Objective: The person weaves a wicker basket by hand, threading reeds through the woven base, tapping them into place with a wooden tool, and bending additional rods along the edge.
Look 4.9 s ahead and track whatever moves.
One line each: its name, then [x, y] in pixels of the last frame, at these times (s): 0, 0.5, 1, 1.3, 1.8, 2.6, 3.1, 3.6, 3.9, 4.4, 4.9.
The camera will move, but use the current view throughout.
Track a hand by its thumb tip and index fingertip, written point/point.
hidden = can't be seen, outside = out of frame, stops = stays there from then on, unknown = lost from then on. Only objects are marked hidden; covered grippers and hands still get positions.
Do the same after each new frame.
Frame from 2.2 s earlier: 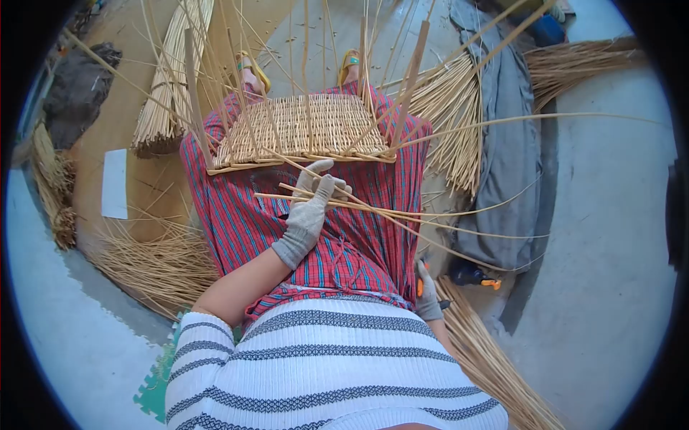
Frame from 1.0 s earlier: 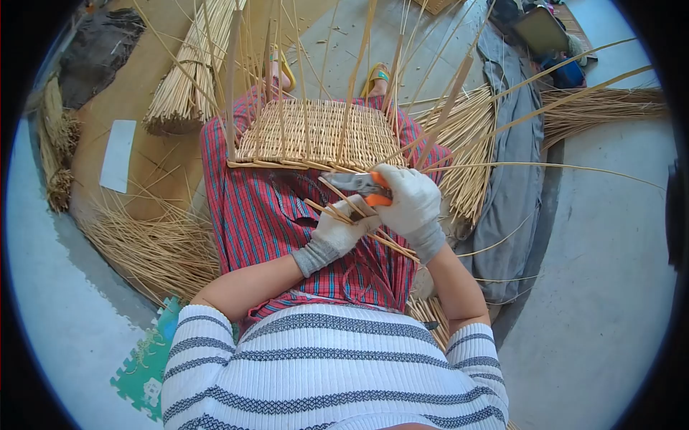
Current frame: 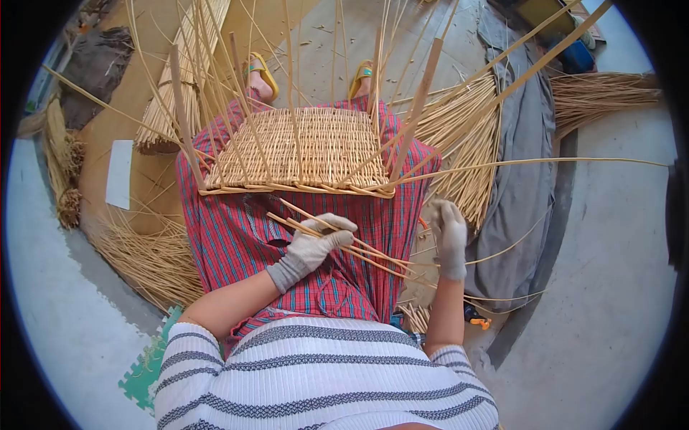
small bunch of loose reeds: [361, 254] [301, 261] [274, 259] [307, 259] stops
single long weaving reed: [366, 246] [340, 249] [293, 301] [290, 314] [253, 312] [228, 298] [227, 296] [232, 286] [236, 293] [223, 297] [211, 293]
left hand: [351, 237]/[353, 228] [238, 235]/[247, 219] [199, 217]/[192, 202] [238, 201]/[254, 213] [245, 191]/[255, 206] [245, 191]/[249, 210] [245, 190]/[250, 207] [246, 188]/[254, 199] [246, 186]/[253, 197] [245, 188]/[250, 204] [242, 186]/[244, 206]
right hand: [445, 204]/[433, 202] [317, 239]/[300, 232] [255, 264]/[257, 249] [244, 277]/[232, 260] [233, 267]/[211, 254] [216, 265]/[200, 247] [216, 263]/[197, 247] [222, 258]/[203, 239] [225, 259]/[206, 244] [220, 265]/[201, 250] [216, 261]/[199, 248]

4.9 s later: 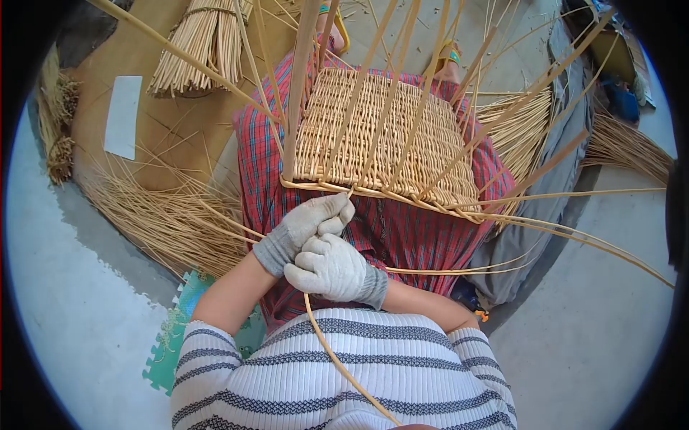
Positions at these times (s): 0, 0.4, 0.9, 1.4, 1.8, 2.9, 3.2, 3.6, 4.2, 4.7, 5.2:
wicker basket base with upright stakes: [382, 140] [382, 140] [382, 140] [382, 140] [382, 140] [382, 140] [382, 140] [390, 140] [391, 134] [394, 136] [401, 143]
single long weaving reed: [315, 326] [319, 329] [323, 331] [324, 330] [328, 330] [365, 317] [437, 264] [512, 217] [523, 232] [526, 239] [531, 256]
left hand: [343, 191]/[346, 217] [342, 193]/[344, 220] [342, 195]/[346, 220] [342, 192]/[346, 219] [341, 191]/[347, 217] [341, 188]/[354, 200] [335, 199]/[352, 209] [387, 214]/[414, 189] [381, 187]/[407, 167] [385, 190]/[409, 177] [374, 197]/[410, 188]
right hand: [308, 282]/[290, 270] [306, 288]/[295, 276] [309, 289]/[297, 277] [311, 289]/[296, 277] [313, 288]/[295, 276] [333, 267]/[322, 257] [393, 241]/[386, 241] [472, 212]/[482, 204] [461, 214]/[474, 200] [410, 196]/[440, 172] [416, 240]/[431, 222]

